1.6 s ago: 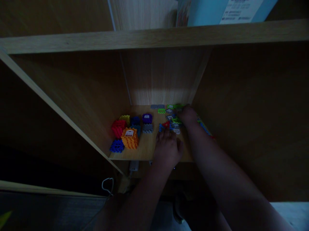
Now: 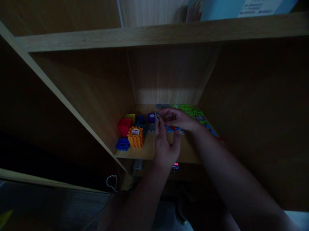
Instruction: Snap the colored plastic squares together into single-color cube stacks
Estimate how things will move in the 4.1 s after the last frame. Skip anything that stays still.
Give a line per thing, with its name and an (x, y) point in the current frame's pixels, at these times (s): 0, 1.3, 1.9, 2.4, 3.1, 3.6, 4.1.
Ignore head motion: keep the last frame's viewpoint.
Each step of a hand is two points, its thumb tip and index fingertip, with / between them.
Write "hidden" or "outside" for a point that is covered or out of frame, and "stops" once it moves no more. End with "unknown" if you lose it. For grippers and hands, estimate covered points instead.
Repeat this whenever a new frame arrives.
gray plastic square with white sticker: (158, 117) (153, 126) stops
gray plastic square with white sticker: (174, 111) (174, 111) (174, 111) (174, 111) (172, 112) (172, 110) (169, 115)
left hand: (176, 131)/(160, 116) (195, 150)/(191, 149) (196, 148)/(192, 148) (195, 148)/(191, 149) (189, 143)/(186, 143) (185, 140)/(182, 139) (182, 138)/(180, 126)
right hand: (164, 125)/(159, 115) (155, 131)/(152, 124) (155, 131)/(152, 124) (154, 132)/(152, 124) (171, 113)/(171, 114) (172, 112)/(172, 113) (169, 113)/(170, 111)

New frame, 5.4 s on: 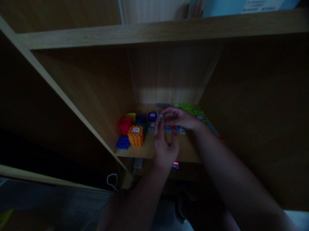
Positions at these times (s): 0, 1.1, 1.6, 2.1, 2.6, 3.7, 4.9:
gray plastic square with white sticker: (160, 116) (155, 122) (154, 124) stops
gray plastic square with white sticker: hidden hidden hidden hidden hidden (175, 117) (167, 115)
left hand: (173, 131)/(165, 117) (192, 147)/(194, 142) (191, 146)/(194, 143) (191, 146)/(194, 142) (191, 146)/(194, 142) (183, 139)/(180, 136) (177, 130)/(174, 120)
right hand: (167, 125)/(162, 115) (155, 129)/(154, 121) (153, 131)/(153, 123) (152, 130)/(151, 124) (154, 125)/(154, 120) (171, 118)/(178, 115) (167, 113)/(168, 112)

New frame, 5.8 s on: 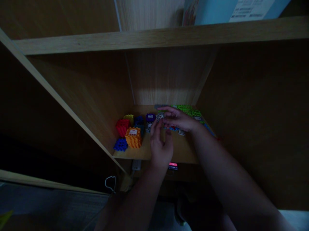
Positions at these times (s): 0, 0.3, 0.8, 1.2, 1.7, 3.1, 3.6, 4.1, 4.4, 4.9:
gray plastic square with white sticker: (160, 117) (159, 119) (158, 115) (156, 115) (151, 124) stops
left hand: (167, 129)/(164, 120) (164, 130)/(161, 121) (172, 132)/(161, 118) (187, 143)/(185, 138) (198, 153)/(190, 157) stops
right hand: (164, 123)/(158, 111) (161, 128)/(156, 114) (161, 121)/(159, 111) (157, 121)/(156, 112) (150, 130)/(152, 123) (159, 114)/(158, 114) unknown

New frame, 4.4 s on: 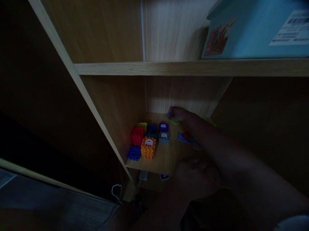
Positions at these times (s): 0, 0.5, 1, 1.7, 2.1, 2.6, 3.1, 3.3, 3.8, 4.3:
plain gray plastic square: hidden hidden hidden (185, 129) (182, 134) (185, 129) (183, 134) (181, 135) (179, 134) (178, 135)
plain gray plastic square: (169, 115) (175, 116) (178, 117) (195, 138) (187, 141) (189, 143) (192, 145) (192, 147) (186, 147) (188, 148)
left hand: (219, 175)/(211, 176) (218, 175)/(210, 177) (218, 174)/(210, 175) (186, 139)/(188, 143) (180, 136)/(186, 146) (184, 140)/(183, 141) (186, 137)/(186, 141) (183, 135)/(183, 141) (180, 136)/(180, 141) (179, 135)/(179, 140)
right hand: (170, 118)/(170, 114) (177, 120)/(177, 117) (178, 122)/(178, 117) (187, 138)/(182, 130) (186, 134)/(180, 133) (186, 123)/(185, 127) (181, 131)/(184, 131) (181, 133)/(182, 130) (185, 144)/(178, 129) (183, 143)/(177, 132)

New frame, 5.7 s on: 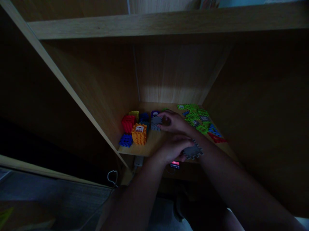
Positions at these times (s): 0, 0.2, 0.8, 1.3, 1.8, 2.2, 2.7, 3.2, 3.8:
plain gray plastic square: (193, 150) (193, 150) (193, 149) (192, 147) (162, 119) (162, 121) (163, 119) (159, 118) (156, 120)
left hand: (193, 144)/(192, 148) (193, 144)/(192, 147) (194, 143)/(192, 146) (193, 139)/(191, 144) (167, 119)/(164, 122) (169, 121)/(167, 119) (171, 119)/(167, 121) (214, 164)/(186, 164) (214, 165)/(191, 166)
right hand: (159, 127)/(158, 118) (158, 127)/(157, 118) (158, 127)/(157, 119) (160, 121)/(160, 116) (174, 124)/(170, 109) (171, 129)/(166, 116) (171, 126)/(167, 117) (162, 123)/(163, 116) (159, 125)/(160, 118)

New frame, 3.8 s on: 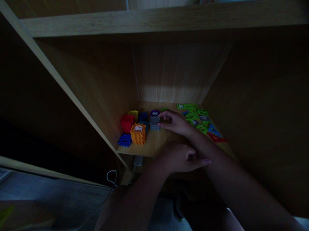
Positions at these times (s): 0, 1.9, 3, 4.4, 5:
gray plastic square with white sticker: (195, 122) (187, 115) (181, 113) (164, 119) (165, 117)
left hand: (214, 165)/(190, 165) (197, 149)/(192, 135) (192, 143)/(190, 135) (168, 122)/(164, 123) (170, 121)/(166, 121)
right hand: (158, 125)/(159, 118) (187, 103)/(186, 111) (178, 112)/(181, 114) (171, 128)/(165, 117) (169, 124)/(164, 113)

